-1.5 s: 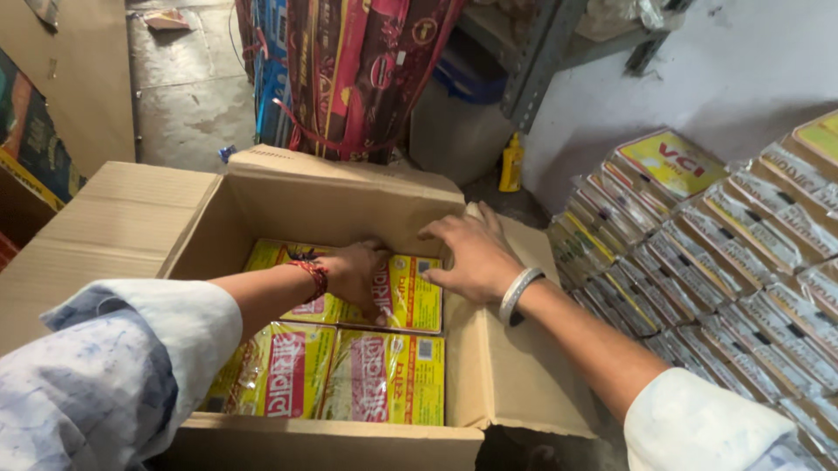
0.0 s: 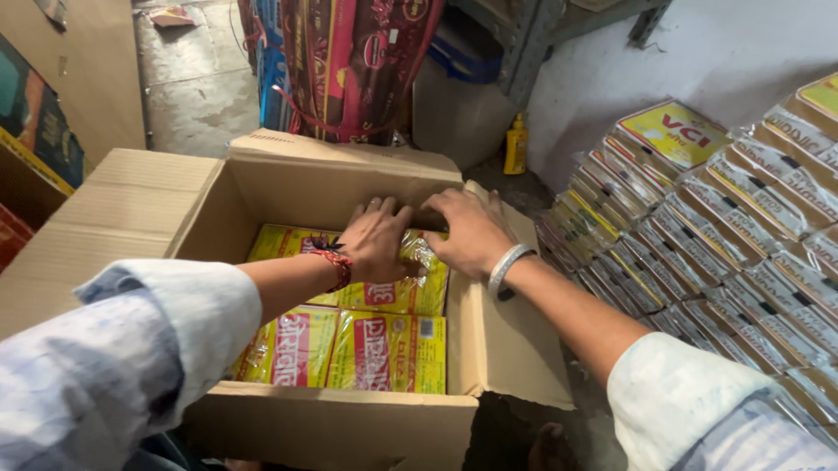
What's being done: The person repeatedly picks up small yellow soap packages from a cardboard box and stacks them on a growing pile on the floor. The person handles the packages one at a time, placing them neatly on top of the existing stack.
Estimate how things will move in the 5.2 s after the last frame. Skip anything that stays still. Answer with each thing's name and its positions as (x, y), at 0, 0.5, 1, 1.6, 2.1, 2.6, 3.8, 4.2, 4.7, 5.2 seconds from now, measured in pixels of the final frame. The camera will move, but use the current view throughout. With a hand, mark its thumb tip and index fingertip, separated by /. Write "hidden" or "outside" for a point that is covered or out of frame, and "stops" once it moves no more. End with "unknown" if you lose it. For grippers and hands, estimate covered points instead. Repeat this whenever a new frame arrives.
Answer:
yellow soap package: (395, 275) (394, 272) (391, 266) (430, 193) (754, 68) outside outside outside outside outside
left hand: (424, 274)/(412, 211) (413, 286)/(396, 240) (389, 278)/(388, 240) (448, 156)/(472, 96) (723, 125)/(695, 56) outside outside outside outside (438, 278)/(427, 268)
right hand: (425, 236)/(429, 206) (417, 249)/(428, 216) (427, 272)/(421, 217) (456, 176)/(456, 174) (819, 84)/(798, 84) outside outside outside outside (470, 261)/(461, 243)

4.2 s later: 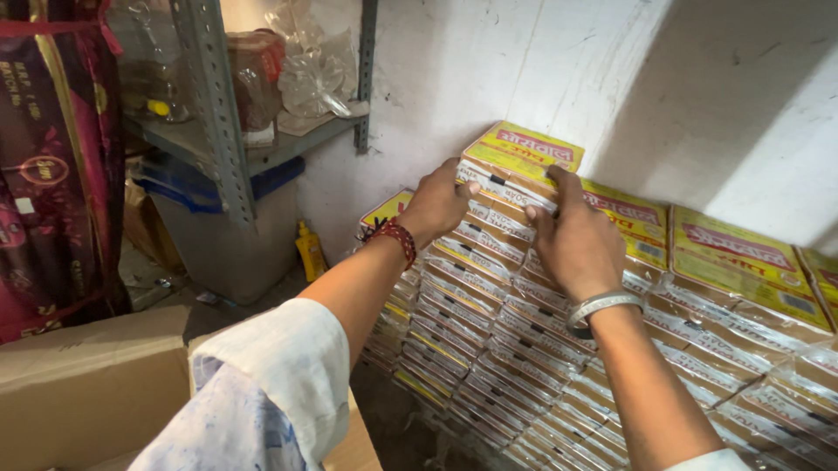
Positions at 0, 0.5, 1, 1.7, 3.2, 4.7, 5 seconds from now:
yellow soap package: outside outside outside outside (123, 371) (622, 202) (619, 197)
left hand: (487, 175)/(474, 161) (477, 187)/(435, 125) outside outside (12, 458)/(39, 283) (487, 186)/(476, 152) (485, 193)/(469, 156)
right hand: (532, 208)/(554, 172) (525, 208)/(563, 156) outside/(163, 451) outside (182, 349)/(208, 329) (635, 240)/(671, 196) (636, 245)/(658, 200)

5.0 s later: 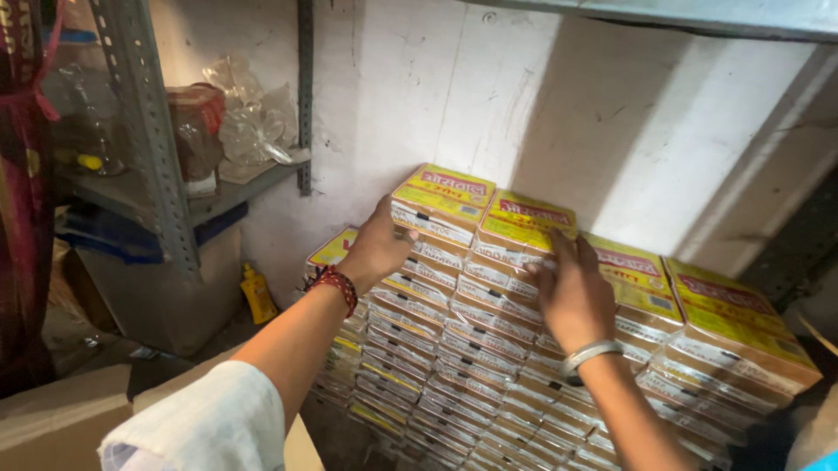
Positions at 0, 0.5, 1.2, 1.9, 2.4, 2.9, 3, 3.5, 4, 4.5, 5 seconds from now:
yellow soap package: (526, 230) (527, 228) (527, 228) (486, 249) stops
left hand: (417, 232)/(402, 199) (421, 237)/(397, 187) (423, 243)/(390, 193) (204, 382)/(195, 368) outside outside outside outside (29, 411)/(88, 469) outside outside
right hand: (544, 269)/(557, 230) (544, 269)/(559, 230) (537, 264)/(559, 226) (310, 349)/(305, 299) outside outside outside outside outside/(57, 466) (140, 456)/(136, 444) (137, 460)/(134, 447)

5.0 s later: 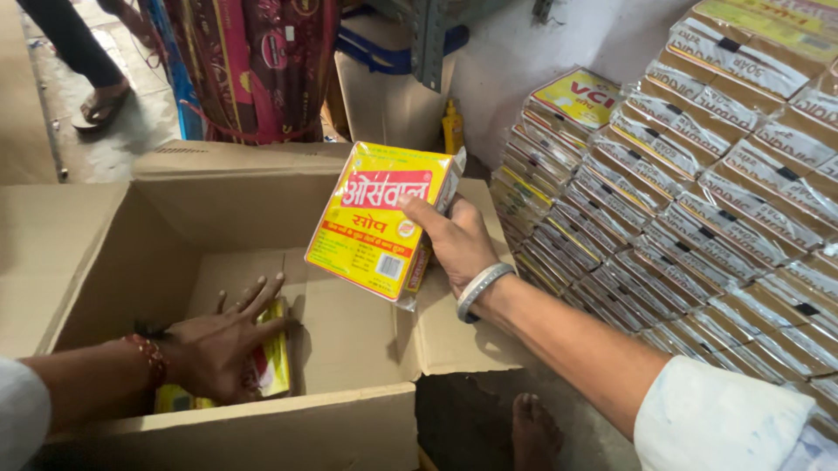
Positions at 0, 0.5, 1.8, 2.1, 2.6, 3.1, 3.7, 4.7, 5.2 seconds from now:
yellow soap package: (382, 222) (420, 220) (576, 319) (572, 340) (574, 356) (560, 361) (566, 358) (633, 301) outside
yellow soap package: (233, 360) (298, 270) (528, 302) (521, 308) (513, 320) (507, 324) (520, 324) stops
left hand: (252, 403)/(297, 324) (303, 270)/(306, 207) (549, 303)/(496, 256) (531, 314)/(502, 270) (505, 322)/(487, 285) (474, 351)/(464, 304) (540, 400)/(578, 333) (571, 334)/(663, 297) outside
right hand: (408, 202)/(401, 196) (464, 203)/(436, 204) (576, 301)/(566, 298) (588, 332)/(582, 329) (599, 350)/(589, 345) (569, 356)/(582, 357) (577, 356)/(587, 360) (602, 360)/(636, 312) outside

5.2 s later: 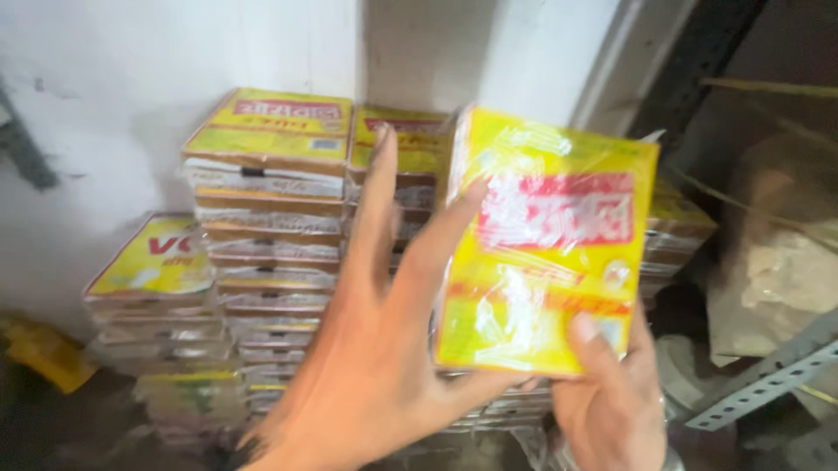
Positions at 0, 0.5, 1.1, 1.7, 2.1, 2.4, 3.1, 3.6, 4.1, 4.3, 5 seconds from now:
yellow soap package: (543, 246) (637, 190) (642, 173) (639, 167) (638, 167) (637, 168) hidden hidden (636, 157) stops
yellow soap package: outside outside outside outside outside outside outside outside outside outside (631, 287)
left hand: (521, 379)/(477, 198) (659, 219)/(600, 142) (662, 200)/(582, 132) (639, 205)/(614, 144) (633, 209)/(606, 151) (634, 210)/(605, 147) outside outside outside outside (603, 381)/(579, 289)
right hand: (580, 322)/(588, 261) (707, 237)/(687, 219) (725, 209)/(713, 203) (719, 206)/(705, 202) (714, 203)/(707, 210) (714, 204)/(708, 199) outside outside outside outside/(366, 441) (719, 318)/(689, 268)

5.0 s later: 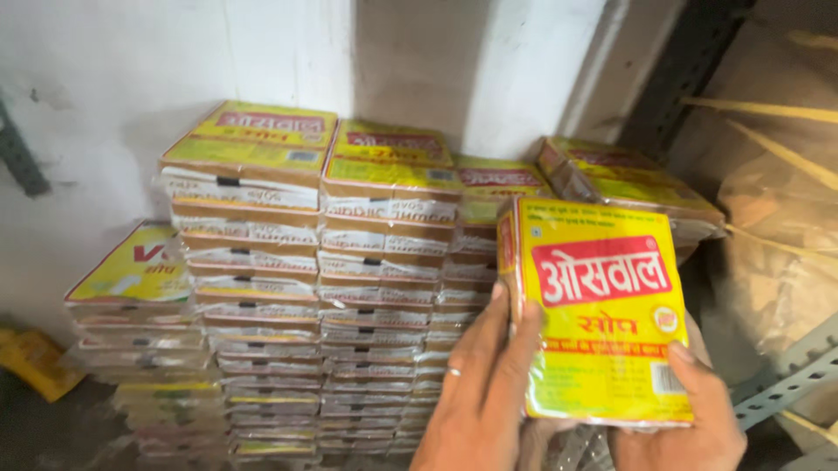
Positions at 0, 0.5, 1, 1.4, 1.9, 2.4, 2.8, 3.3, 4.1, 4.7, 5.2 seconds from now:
yellow soap package: (597, 311) (561, 244) (575, 273) (535, 215) (511, 171) (513, 171) (513, 171) (513, 171) (513, 171) hidden hidden
left hand: (562, 408)/(535, 314) (528, 323)/(478, 225) (553, 351)/(486, 260) (512, 275)/(466, 206) (506, 236)/(508, 163) (504, 242)/(491, 162) (213, 150)/(141, 148) (231, 156)/(185, 157) (418, 229)/(422, 158) outside outside
right hand: (683, 345)/(658, 293) (685, 272)/(613, 236) (711, 304)/(619, 279) (622, 235)/(635, 237) (573, 196)/(589, 171) (565, 200)/(614, 165) (686, 197)/(717, 199) (688, 190)/(700, 208) (481, 211)/(501, 161) outside outside

